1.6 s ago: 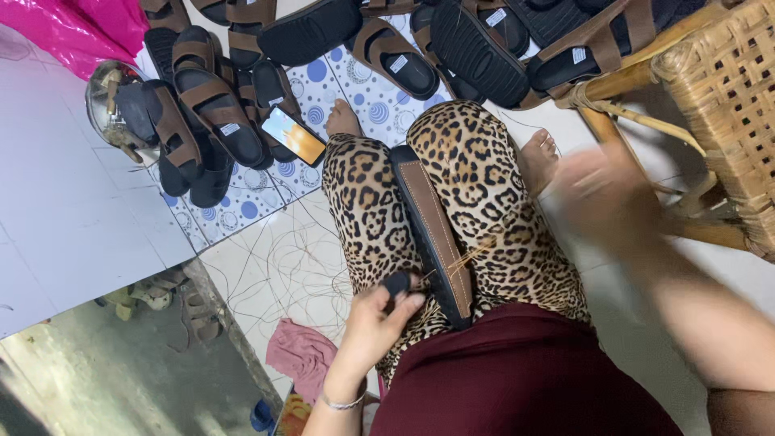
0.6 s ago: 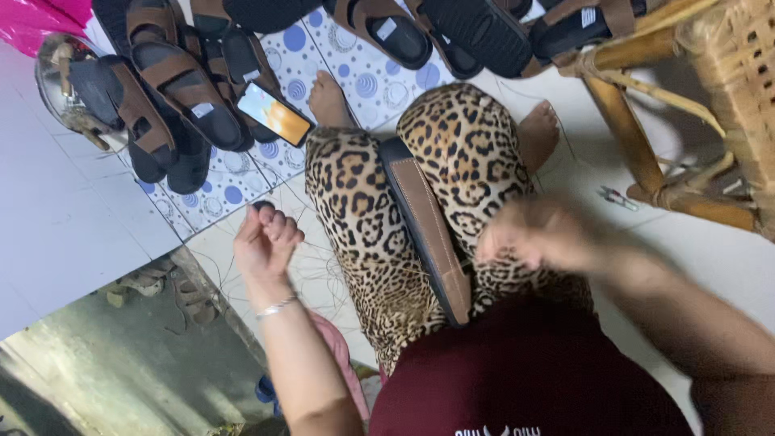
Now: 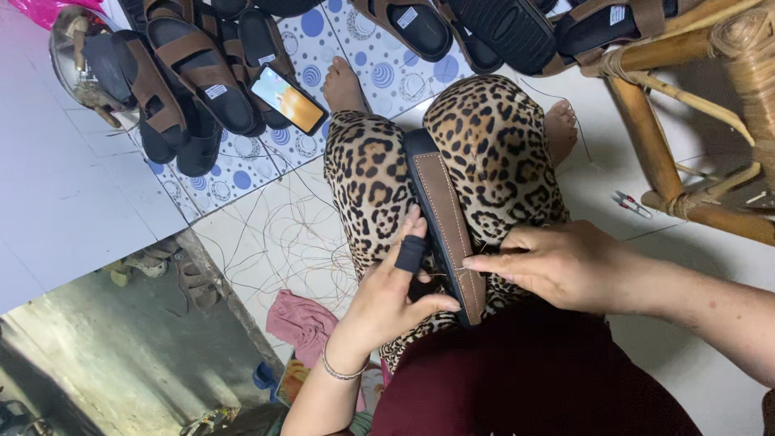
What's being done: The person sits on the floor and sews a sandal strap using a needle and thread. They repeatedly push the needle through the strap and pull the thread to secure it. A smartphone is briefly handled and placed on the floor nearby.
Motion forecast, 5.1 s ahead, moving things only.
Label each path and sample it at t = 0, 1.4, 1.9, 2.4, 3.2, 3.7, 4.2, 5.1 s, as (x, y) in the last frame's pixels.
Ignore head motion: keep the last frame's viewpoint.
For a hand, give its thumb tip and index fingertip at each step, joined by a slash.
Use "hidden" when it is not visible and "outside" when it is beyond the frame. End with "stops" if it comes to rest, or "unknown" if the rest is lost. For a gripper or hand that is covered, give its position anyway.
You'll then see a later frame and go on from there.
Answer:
sewing awl needle: (475, 265) (474, 264) (462, 261) (482, 258) (478, 262) (457, 263) (465, 262) (455, 266)
tan sewing thread: (460, 272) (458, 288) (461, 287) (458, 276) (444, 274) stops
left hand: (457, 313)/(422, 226) (449, 313)/(457, 309) (463, 314)/(472, 311) (441, 295)/(423, 261) (466, 302)/(429, 227) (467, 296)/(431, 232) (441, 287)/(434, 264) (445, 292)/(420, 242)
right hand: (509, 285)/(470, 266) (504, 283)/(474, 259) (481, 276)/(461, 257) (533, 267)/(482, 255) (520, 281)/(480, 263) (484, 272)/(480, 262) (488, 280)/(476, 255) (495, 277)/(477, 264)

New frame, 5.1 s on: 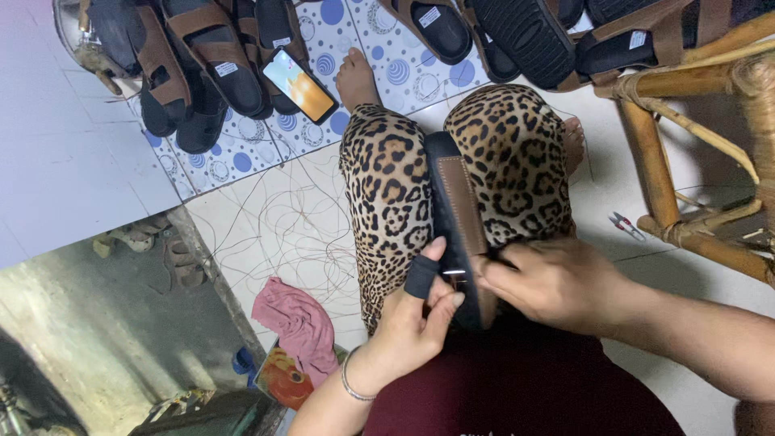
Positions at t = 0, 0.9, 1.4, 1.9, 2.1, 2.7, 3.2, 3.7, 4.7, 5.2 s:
sewing awl needle: (463, 272) (531, 228) (506, 288) (497, 279) (492, 273) (481, 262) (461, 262) (467, 261) (542, 311) (543, 299)
tan sewing thread: (458, 281) (475, 269) (476, 278) (469, 267) (472, 268) (467, 268) (457, 270) (446, 273) (482, 274) (471, 267)
left hand: (450, 297)/(431, 245) (435, 297)/(426, 266) (389, 240)/(405, 233) (281, 188)/(299, 205) (306, 228)/(296, 211) (464, 306)/(438, 221) (473, 318)/(437, 219) (439, 283)/(443, 276) (432, 282)/(431, 259) (309, 244)/(319, 239)
right hand: (502, 286)/(486, 272) (543, 221)/(571, 234) (514, 305)/(497, 279) (534, 225)/(534, 239) (540, 276)/(509, 234) (506, 286)/(476, 260) (470, 268)/(458, 255) (491, 274)/(475, 255) (522, 323)/(527, 324) outside

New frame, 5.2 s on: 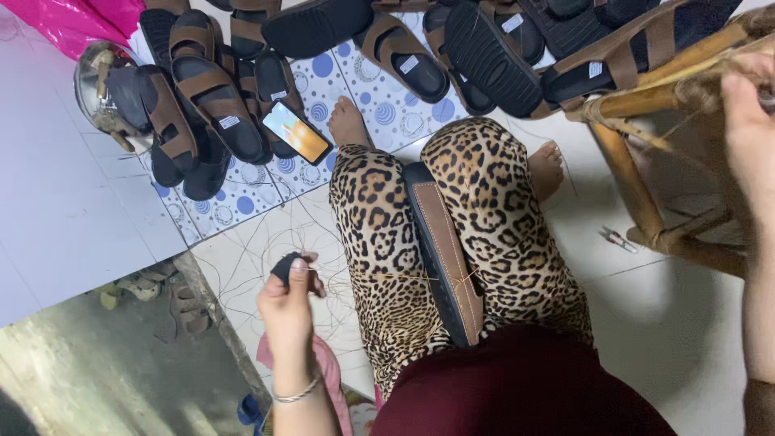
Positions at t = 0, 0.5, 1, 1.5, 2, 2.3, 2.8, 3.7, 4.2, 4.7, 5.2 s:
sewing awl needle: (522, 303) (520, 289) (487, 280) (463, 272) (454, 272) (446, 268) (590, 246) hidden hidden hidden (465, 269)
tan sewing thread: (458, 280) (426, 275) (459, 270) (451, 275) (435, 276) (426, 277) (449, 270) (459, 259) (470, 289) (452, 261) (453, 275)
left hand: (306, 269)/(316, 264) (254, 225)/(288, 234) (280, 249)/(271, 241) (446, 309)/(422, 240) (449, 305)/(421, 240) (431, 303)/(411, 263) (410, 280)/(408, 266) (458, 322)/(421, 260) (370, 236)/(383, 213) (285, 201)/(300, 205) (448, 318)/(411, 230)
right hand: (709, 94)/(708, 89) (486, 297)/(482, 317) (507, 223)/(505, 256) (497, 293)/(457, 270) (495, 286)/(460, 269) (461, 285)/(444, 257) (559, 269)/(511, 224) (735, 107)/(690, 124) (511, 333)/(532, 331) (523, 213)/(519, 216) (502, 290)/(465, 269)

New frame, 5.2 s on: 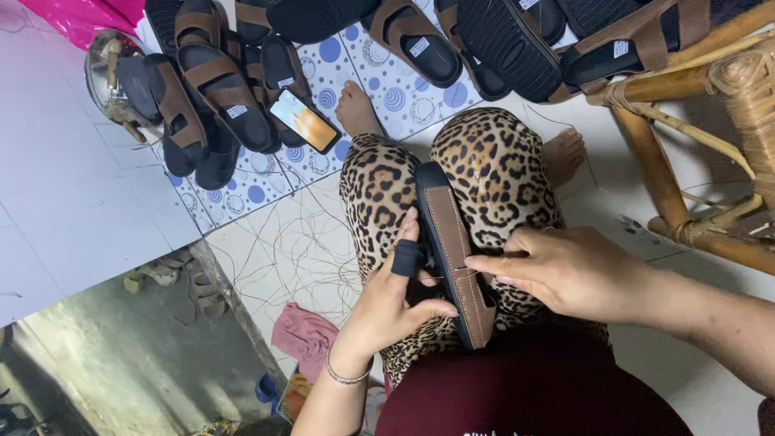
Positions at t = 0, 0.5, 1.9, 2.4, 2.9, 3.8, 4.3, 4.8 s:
sewing awl needle: (475, 268) (470, 264) (492, 283) hidden hidden (468, 258) (465, 256) (527, 246)
tan sewing thread: (463, 275) (463, 275) (457, 290) (471, 266) (457, 254) (458, 266) (428, 271) (474, 260)
left hand: (457, 318)/(419, 229) (458, 309)/(426, 228) (447, 334)/(445, 338) (412, 333)/(440, 323) (264, 173)/(288, 181) (454, 300)/(425, 226) (404, 304)/(409, 305) (453, 295)/(435, 306)
right hand: (513, 290)/(475, 267) (531, 282)/(472, 261) (474, 295)/(452, 291) (638, 141)/(578, 155) (497, 233)/(505, 278) (520, 277)/(468, 257) (478, 272)/(455, 246) (519, 266)/(503, 255)

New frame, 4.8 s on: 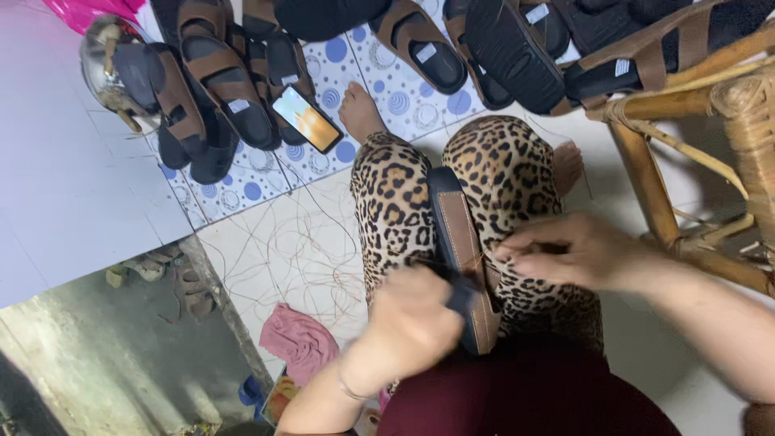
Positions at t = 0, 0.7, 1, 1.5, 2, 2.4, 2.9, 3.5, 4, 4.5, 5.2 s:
sewing awl needle: (533, 251) (553, 307) (624, 244) (511, 259) (763, 112) (541, 297) (609, 172) (476, 255) (442, 250) (463, 254) (508, 255)
tan sewing thread: (480, 263) (487, 294) (482, 267) (477, 278) (471, 267) (479, 281) (461, 268) hidden hidden (444, 263) (458, 259)
left hand: (457, 297)/(438, 307) (466, 373)/(472, 355) (377, 272)/(379, 259) (469, 347)/(451, 339) (420, 308)/(418, 336) (329, 193)/(343, 170) (282, 212)/(282, 221) (454, 300)/(429, 224) (457, 287)/(433, 219) (438, 273)/(439, 266) (492, 319)/(463, 321)
right hand: (525, 270)/(509, 259) (543, 332)/(557, 326) (571, 284)/(553, 267) (489, 285)/(473, 287) (715, 98)/(708, 96) (502, 305)/(499, 311) (570, 190)/(567, 146) (507, 273)/(470, 253) (457, 260)/(453, 246) (492, 272)/(471, 247) (492, 275)/(467, 273)

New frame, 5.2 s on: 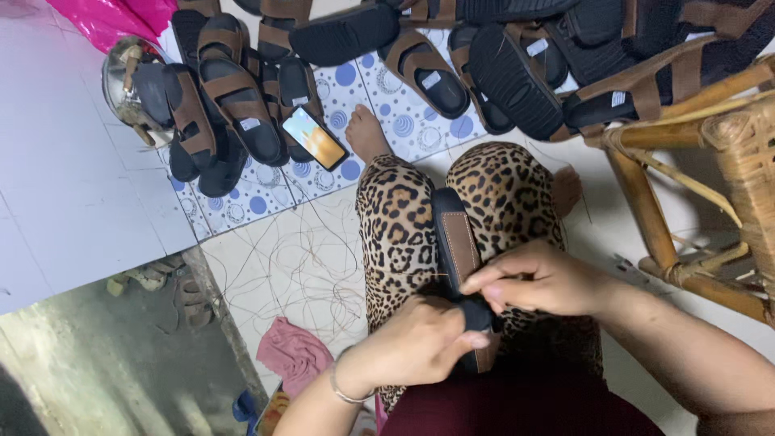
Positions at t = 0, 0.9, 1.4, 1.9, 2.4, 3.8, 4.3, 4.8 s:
sewing awl needle: (509, 279) (520, 297) (527, 309) (495, 286) (472, 269) (531, 273) (477, 292) (481, 288)
tan sewing thread: (460, 281) (474, 282) (447, 267) (463, 273) (462, 276) (473, 272) (469, 291) (463, 285)
left hand: (492, 341)/(463, 342) (429, 318)/(432, 342) (290, 203)/(309, 192) (317, 246)/(297, 228) (455, 318)/(422, 237) (503, 328)/(438, 270) (489, 309)/(465, 318) (485, 323)/(452, 303)

